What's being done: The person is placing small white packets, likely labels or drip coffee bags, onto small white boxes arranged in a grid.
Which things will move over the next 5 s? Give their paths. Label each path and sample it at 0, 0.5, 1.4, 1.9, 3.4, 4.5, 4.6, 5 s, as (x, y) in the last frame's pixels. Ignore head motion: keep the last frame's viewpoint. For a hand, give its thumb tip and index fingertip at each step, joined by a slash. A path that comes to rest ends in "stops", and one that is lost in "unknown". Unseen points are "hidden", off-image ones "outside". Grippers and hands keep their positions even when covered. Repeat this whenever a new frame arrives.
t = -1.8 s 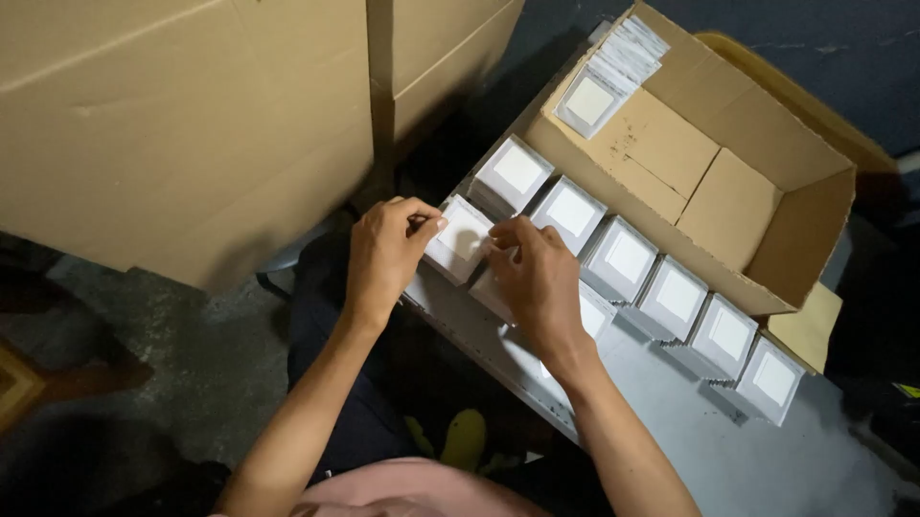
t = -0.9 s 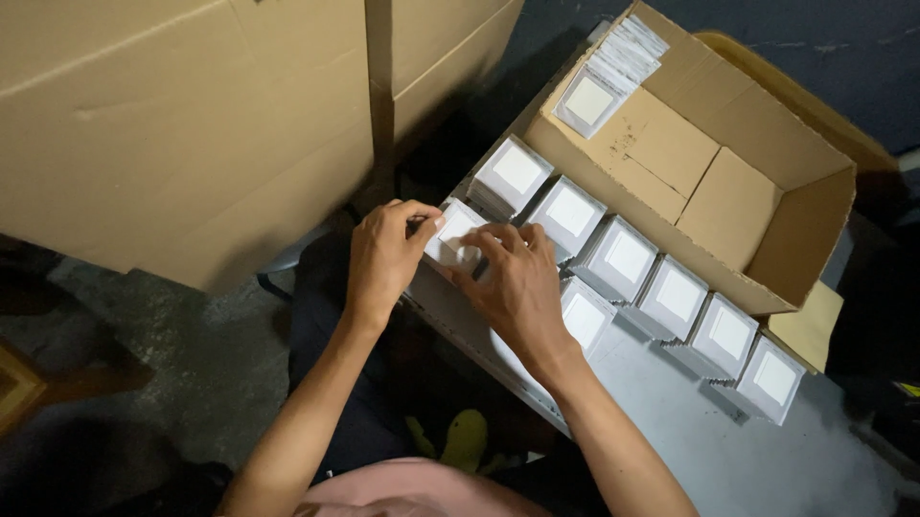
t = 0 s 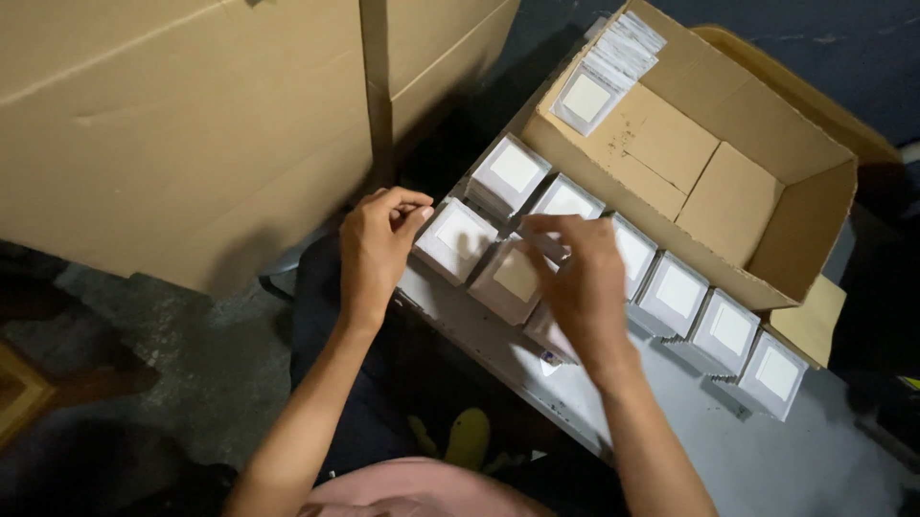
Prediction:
small bunch of white packets: (584, 98) (584, 98) (597, 109) (599, 105) (685, 279) (687, 328) (687, 329) (700, 324)
left hand: (429, 208)/(431, 201) (522, 158)/(501, 167) (601, 95)/(618, 62) (591, 64)/(619, 55) (671, 290)/(652, 270) (694, 342)/(665, 313) (689, 351)/(667, 331) (688, 365)/(661, 323)
right hand: (519, 251)/(525, 235) (644, 181)/(652, 182) (615, 104)/(627, 101) (615, 94)/(641, 88) (704, 268)/(705, 261) (686, 307)/(685, 308) (682, 305)/(687, 306) (706, 303)/(705, 309)

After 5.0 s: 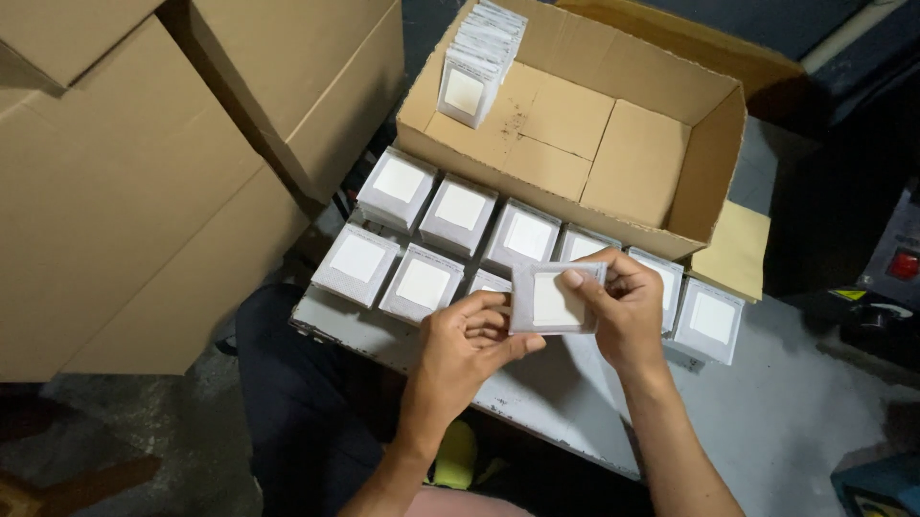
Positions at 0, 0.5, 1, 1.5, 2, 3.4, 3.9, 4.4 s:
small bunch of white packets: (558, 297) (558, 296) (531, 316) (523, 302) (504, 293) (517, 331) stops
left hand: (543, 344)/(524, 306) (519, 346)/(504, 293) (508, 315)/(509, 322) (518, 333)/(493, 302) (506, 312)/(500, 314) (499, 321)/(474, 272) (493, 312)/(497, 312) (511, 338)/(503, 318)
right hand: (570, 273)/(576, 279) (571, 270)/(577, 276) (549, 285)/(545, 292) (541, 295)/(551, 248) (528, 316)/(536, 258) (556, 305)/(555, 272) (531, 313)/(537, 252) (537, 311)/(537, 259)

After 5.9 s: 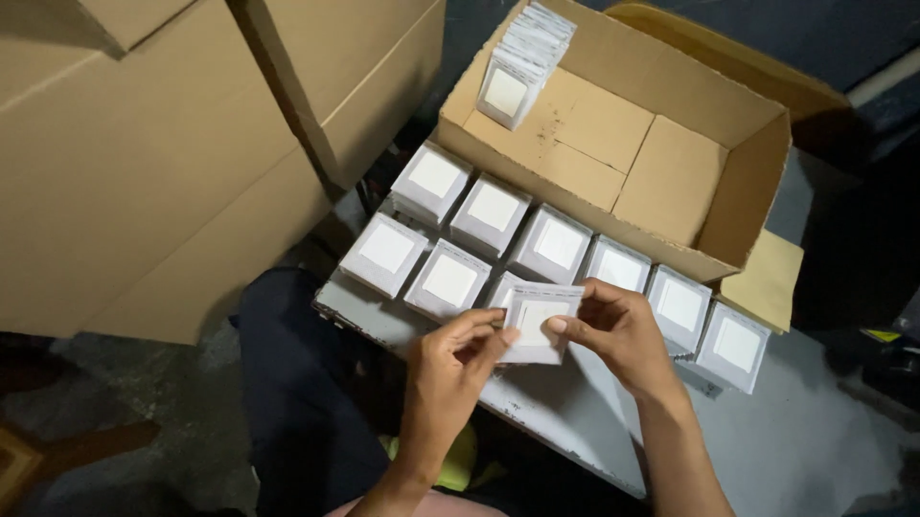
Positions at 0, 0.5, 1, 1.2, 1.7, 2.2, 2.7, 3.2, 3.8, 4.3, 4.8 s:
small bunch of white packets: (540, 323) (517, 312) (526, 334) (535, 345) (527, 319) (529, 316) (476, 329) (380, 267) (309, 261) (305, 264) (301, 263)
left hand: (514, 333)/(508, 314) (485, 328)/(480, 314) (505, 336)/(497, 337) (517, 348)/(507, 324) (519, 345)/(501, 342) (524, 357)/(515, 356) (459, 337)/(458, 318) (317, 296)/(317, 285) (292, 283)/(293, 267) (296, 284)/(293, 269) (305, 284)/(299, 265)
right hand: (548, 325)/(555, 319) (560, 305)/(552, 305) (544, 330)/(552, 314) (548, 321)/(550, 318) (542, 321)/(550, 303) (548, 318)/(559, 304) (515, 324)/(518, 306) (413, 256)/(426, 243) (361, 245)/(365, 222) (359, 258)/(354, 229) (329, 302)/(325, 256)

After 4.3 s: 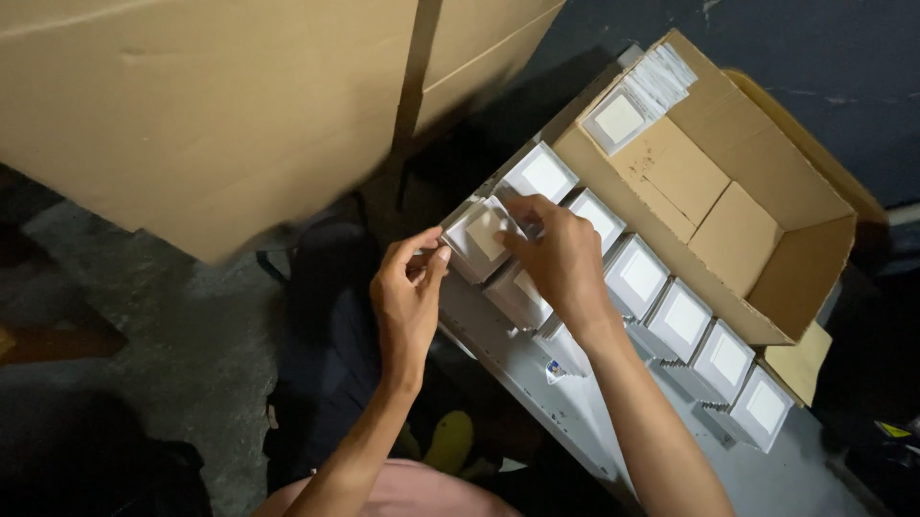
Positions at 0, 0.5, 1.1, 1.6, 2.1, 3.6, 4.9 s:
small bunch of white packets: (617, 121) (617, 121) (617, 121) (617, 121) (617, 121) (627, 133) (618, 337)
left hand: (443, 249)/(437, 233) (447, 251)/(443, 231) (442, 242)/(432, 225) (459, 235)/(434, 216) (632, 144)/(638, 132) (654, 104)/(652, 97) (685, 303)/(668, 319)
right hand: (504, 241)/(507, 212) (467, 274)/(475, 230) (479, 272)/(486, 226) (663, 253)/(668, 233) (701, 205)/(704, 199) (646, 132)/(672, 137) (670, 317)/(671, 316)

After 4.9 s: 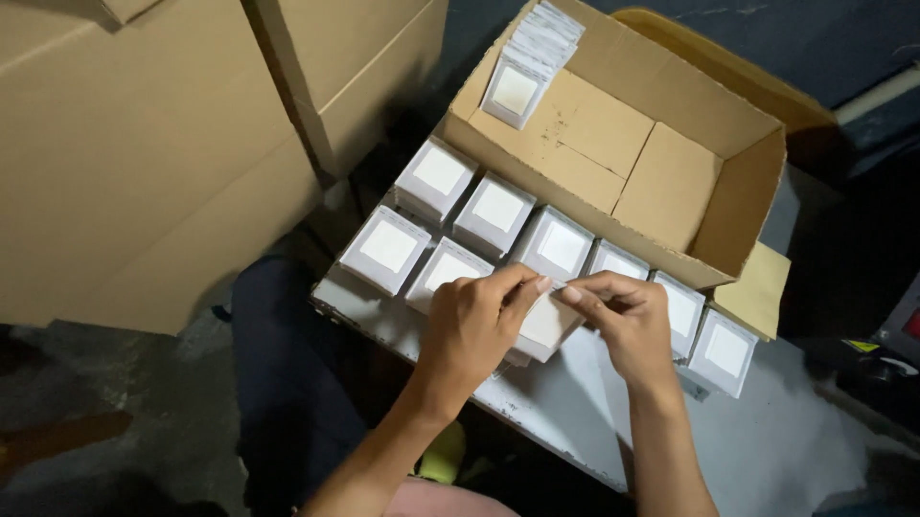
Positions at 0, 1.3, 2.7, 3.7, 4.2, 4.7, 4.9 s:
small bunch of white packets: (543, 319) (551, 307) (543, 322) (543, 336) (545, 323) (533, 314) (528, 304)
left hand: (542, 281)/(537, 300) (526, 308)/(516, 305) (516, 308)/(517, 305) (529, 344)/(517, 337) (526, 334)/(516, 325) (518, 327)/(503, 304) (512, 327)/(489, 297)
right hand: (560, 292)/(562, 291) (552, 301)/(560, 293) (546, 295)/(545, 293) (537, 309)/(548, 277) (552, 295)/(572, 260) (554, 288)/(572, 255) (555, 291)/(574, 251)

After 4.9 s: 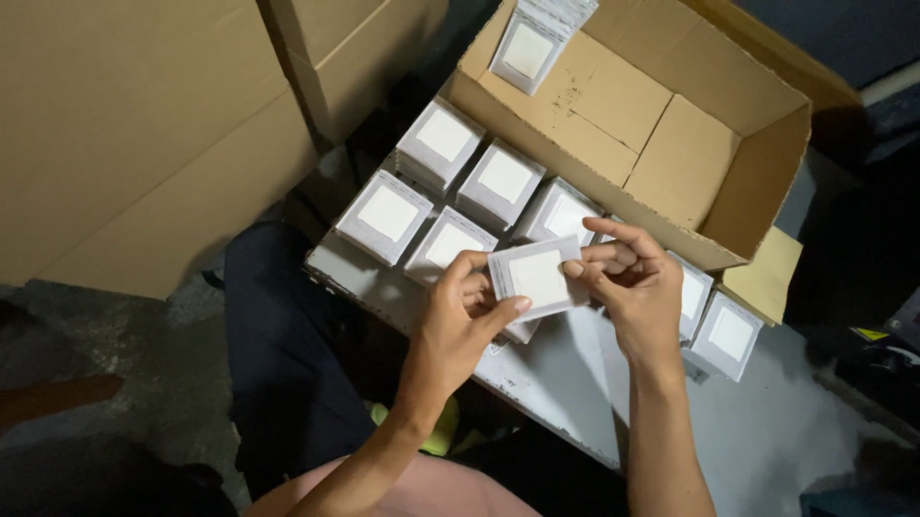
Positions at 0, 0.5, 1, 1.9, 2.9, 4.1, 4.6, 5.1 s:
small bunch of white packets: (538, 279) (527, 275) (525, 271) (571, 252) (504, 270) (346, 209) stops
left hand: (523, 302)/(498, 269) (510, 275)/(494, 243) (530, 295)/(483, 231) (539, 331)/(527, 339) (464, 273)/(475, 280) (317, 191)/(326, 189) (316, 198)/(324, 194) (318, 190)/(320, 194)
right hand: (568, 266)/(590, 224) (552, 286)/(563, 233) (555, 277)/(568, 235) (598, 254)/(629, 214) (538, 269)/(554, 238) (382, 234)/(372, 219) (384, 247)/(364, 228) (334, 252)/(340, 221)

